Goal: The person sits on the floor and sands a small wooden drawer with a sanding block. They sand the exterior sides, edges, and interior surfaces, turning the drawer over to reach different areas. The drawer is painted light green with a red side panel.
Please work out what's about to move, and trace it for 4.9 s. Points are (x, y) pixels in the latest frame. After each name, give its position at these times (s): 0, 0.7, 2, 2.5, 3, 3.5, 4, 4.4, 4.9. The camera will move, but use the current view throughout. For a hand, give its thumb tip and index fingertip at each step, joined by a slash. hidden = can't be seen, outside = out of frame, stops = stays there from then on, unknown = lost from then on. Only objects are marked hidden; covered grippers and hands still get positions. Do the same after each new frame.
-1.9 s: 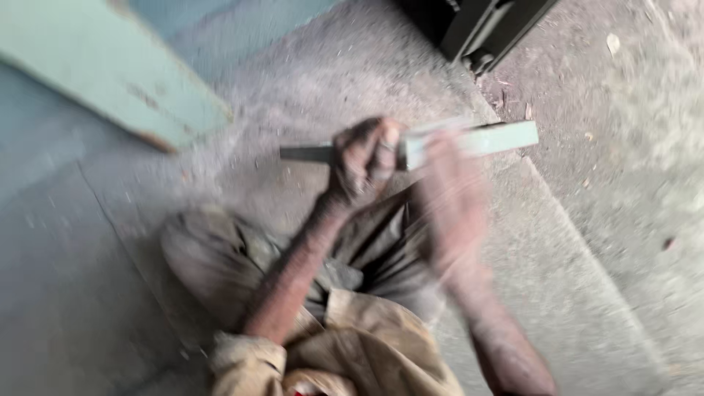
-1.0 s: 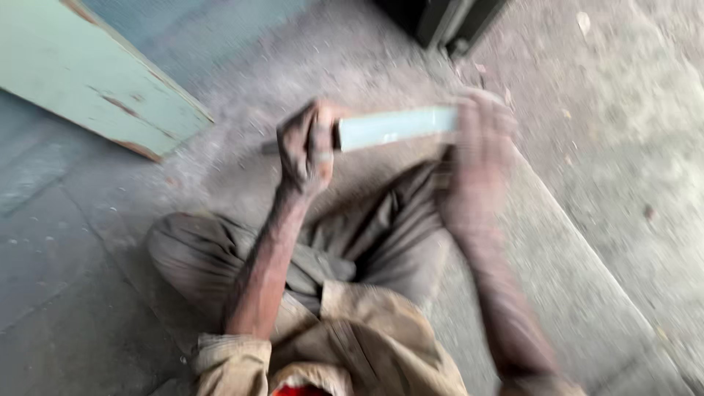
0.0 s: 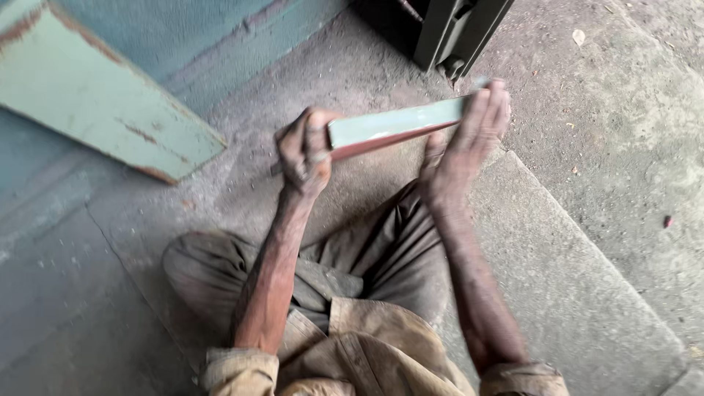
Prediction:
light green drawer-like panel with a red face: (380, 132) (392, 130) (290, 149) (271, 133) (269, 135) (267, 137) (256, 143) (257, 141) (269, 128)
folded sandpaper pad: (471, 110) (486, 126) (314, 147) (333, 158) (373, 157) (375, 154) (309, 159) (351, 148) (378, 150)
left hand: (319, 124)/(340, 126) (323, 113)/(347, 116) (237, 124)/(251, 127) (158, 119)/(201, 127) (133, 115)/(177, 130) (140, 122)/(181, 130) (159, 124)/(196, 126) (155, 125)/(195, 126) (145, 122)/(185, 127)
right hand: (413, 130)/(450, 83) (427, 142)/(437, 100) (329, 161)/(325, 121) (345, 153)/(342, 119) (382, 142)/(385, 123) (387, 142)/(393, 114) (307, 154)/(286, 115) (342, 146)/(330, 117) (387, 149)/(388, 120)

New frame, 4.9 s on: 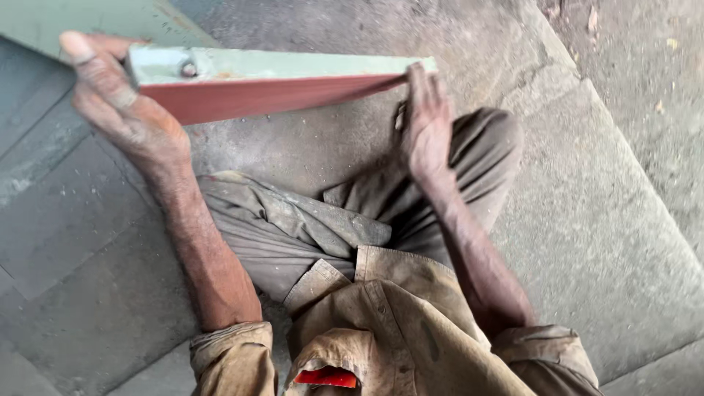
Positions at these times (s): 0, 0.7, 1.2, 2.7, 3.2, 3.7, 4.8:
light green drawer-like panel with a red face: (269, 84) (277, 93) (265, 129) (249, 119) hidden hidden (262, 143)
folded sandpaper pad: (407, 108) (412, 110) (295, 133) (316, 20) (269, 56) (303, 61) (245, 117)
left hand: (92, 82)/(156, 78) (101, 70)/(152, 73) (157, 93)/(199, 88) (175, 17)/(177, 19) unknown
right hand: (419, 108)/(426, 68) (412, 110)/(418, 80) (305, 144)/(293, 92) (348, 73)/(305, 41) (282, 58)/(215, 25) (307, 73)/(304, 27) (265, 150)/(250, 108)

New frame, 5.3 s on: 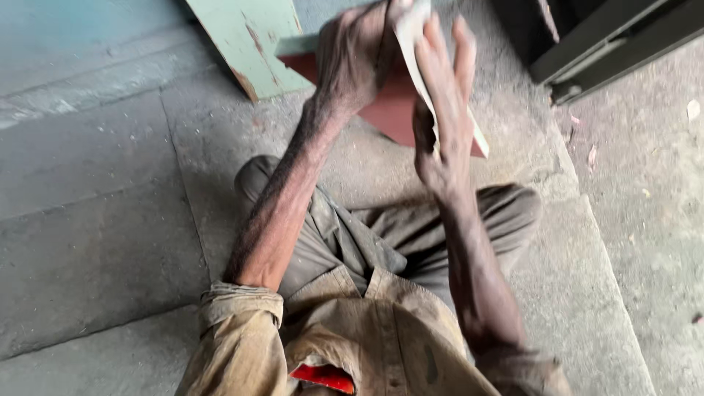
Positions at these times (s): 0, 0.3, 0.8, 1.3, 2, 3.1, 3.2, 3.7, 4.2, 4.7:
light green drawer-like panel with a red face: (391, 97) (375, 97) (388, 84) (409, 100) (378, 100) (373, 93) (368, 104) (369, 98) (371, 96) (392, 95)
folded sandpaper pad: (416, 68) (392, 68) (491, 128) (527, 65) (453, 129) (460, 162) (453, 173) (438, 159) (446, 155) (459, 135)
left hand: (401, 29)/(400, 6) (395, 17)/(393, 7) (392, 8)/(394, 23) (440, 33)/(432, 44) (347, 45)/(361, 71) (271, 76)/(275, 33) (264, 75)/(267, 37) (270, 74)/(276, 59) (277, 58)/(284, 46) (298, 47)/(314, 61)
right hand: (418, 114)/(421, 68) (404, 125)/(402, 73) (483, 132)/(477, 110) (479, 85)/(528, 70) (448, 132)/(444, 105) (459, 178)/(468, 148) (458, 181)/(468, 153) (459, 169)/(473, 136) (480, 152)/(473, 132) (455, 137)/(466, 104)

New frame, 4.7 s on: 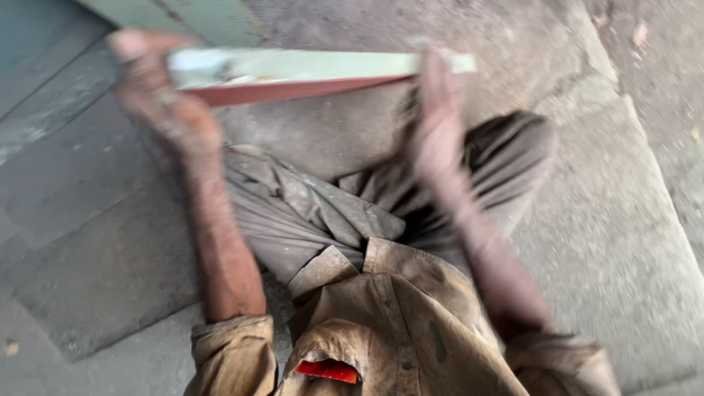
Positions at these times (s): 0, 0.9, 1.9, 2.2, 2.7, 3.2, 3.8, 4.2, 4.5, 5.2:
light green drawer-like panel with a red face: (308, 75) (307, 60) (286, 69) (291, 74) (262, 95) (274, 89) (305, 93) (294, 92) (300, 80) (306, 77)
folded sandpaper pad: (422, 88) (342, 95) (341, 94) (338, 103) (337, 101) (332, 94) (413, 104) (444, 111) (457, 98) (414, 94)
left hand: (138, 75)/(192, 60) (199, 38)/(241, 42) (173, 52)/(220, 42) (203, 36)/(239, 33) (185, 50)/(228, 44) (194, 41)/(242, 50) (139, 68)/(199, 73) (122, 76)/(180, 77) (127, 74)/(185, 75) (145, 69)/(205, 69)
right hand: (419, 91)/(423, 44) (382, 90)/(369, 46) (357, 115)/(341, 67) (354, 133)/(331, 82) (350, 128)/(333, 88) (331, 115)/(297, 60) (446, 100)/(442, 60) (446, 103)/(455, 66) (443, 98)/(455, 69) (411, 100)/(395, 51)

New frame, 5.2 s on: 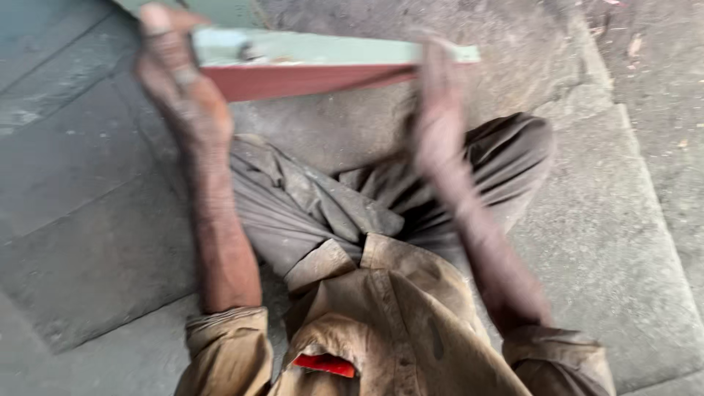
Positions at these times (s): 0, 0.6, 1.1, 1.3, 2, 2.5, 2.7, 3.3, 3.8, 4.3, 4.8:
light green drawer-like panel with a red face: (319, 64) (311, 57) (349, 53) (318, 55) (357, 59) (366, 47) (326, 62) (320, 69) (310, 68) (457, 60) (488, 75)
folded sandpaper pad: (424, 88) (339, 68) (286, 71) (349, 41) (316, 68) (299, 59) (443, 28) (377, 66) (444, 51) outside outside
left hand: (153, 43)/(213, 51) (229, 4)/(261, 15) outside outside (252, 4)/(282, 22) (251, 16)/(283, 30) (223, 13)/(255, 38) (171, 14)/(204, 37) (137, 58)/(182, 72) (250, 71)/(284, 62) (370, 78)/(359, 17)
right hand: (419, 95)/(407, 43) (340, 89)/(375, 38) (265, 140)/(295, 52) (299, 92)/outside (298, 132)/(334, 46) (312, 127)/(344, 50) (407, 34)/outside (417, 56)/(423, 4) (473, 42)/(459, 29) outside outside

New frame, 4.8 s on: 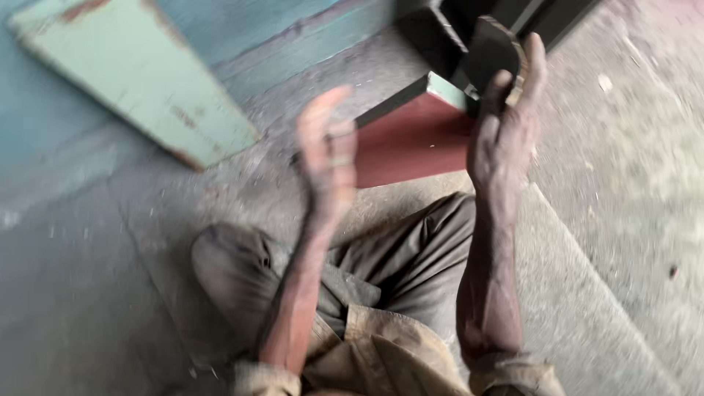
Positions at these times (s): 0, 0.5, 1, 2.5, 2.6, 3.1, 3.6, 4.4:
light green drawer-like panel with a red face: (409, 134) (331, 149) (243, 194) (233, 200) (238, 204) (239, 197) (257, 203) (255, 205)
folded sandpaper pad: (493, 61) (494, 146) (375, 190) (330, 198) (345, 190) (332, 186) (260, 260) (285, 218)
left hand: (337, 140)/(327, 110) (266, 111)/(264, 90) (163, 182)/(151, 166) (162, 210)/(148, 188) (163, 210)/(149, 190) (166, 210)/(154, 187) (177, 212)/(182, 209) (178, 212)/(182, 207)
right hand: (500, 87)/(532, 53) (503, 155)/(513, 122) (375, 200)/(375, 175) (330, 213)/(330, 188) (332, 208)/(332, 184) (337, 204)/(336, 179) (278, 265)/(265, 236) (271, 237)/(272, 208)

